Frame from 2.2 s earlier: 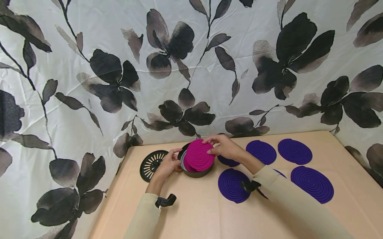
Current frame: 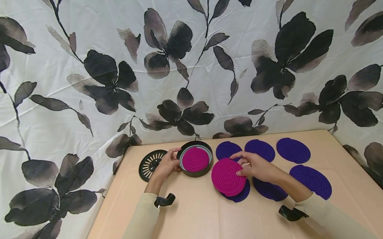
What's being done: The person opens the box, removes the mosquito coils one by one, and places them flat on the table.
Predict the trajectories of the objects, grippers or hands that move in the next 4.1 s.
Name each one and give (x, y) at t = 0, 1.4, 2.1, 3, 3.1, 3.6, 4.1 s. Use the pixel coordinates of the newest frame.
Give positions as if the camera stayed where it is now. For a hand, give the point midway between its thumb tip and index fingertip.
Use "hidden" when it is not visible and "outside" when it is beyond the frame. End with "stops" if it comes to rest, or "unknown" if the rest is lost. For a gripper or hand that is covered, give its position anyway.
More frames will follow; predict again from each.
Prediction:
pink mosquito coil: (229, 177) (236, 206) (241, 216) (247, 220) stops
right hand: (234, 167) (238, 195) (241, 202) (248, 205) (248, 205) (249, 201) (245, 181)

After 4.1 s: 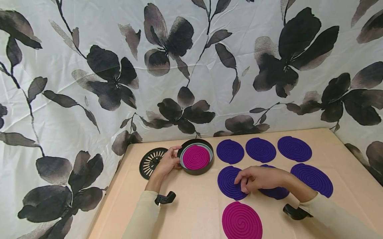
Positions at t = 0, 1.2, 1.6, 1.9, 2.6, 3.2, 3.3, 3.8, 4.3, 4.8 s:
right hand: (240, 189) (212, 159) (208, 150) (205, 148) (195, 152) (189, 155) (189, 155) (191, 152) (192, 151) (196, 152)

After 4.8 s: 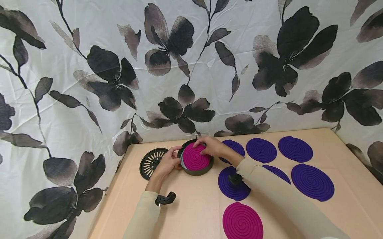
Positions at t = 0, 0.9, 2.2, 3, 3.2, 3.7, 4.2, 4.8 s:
pink mosquito coil: (196, 157) (198, 153) (211, 157) (225, 165) (230, 166) (243, 172) (253, 177) (268, 191)
right hand: (196, 151) (197, 146) (212, 147) (225, 154) (230, 156) (242, 160) (253, 163) (266, 176)

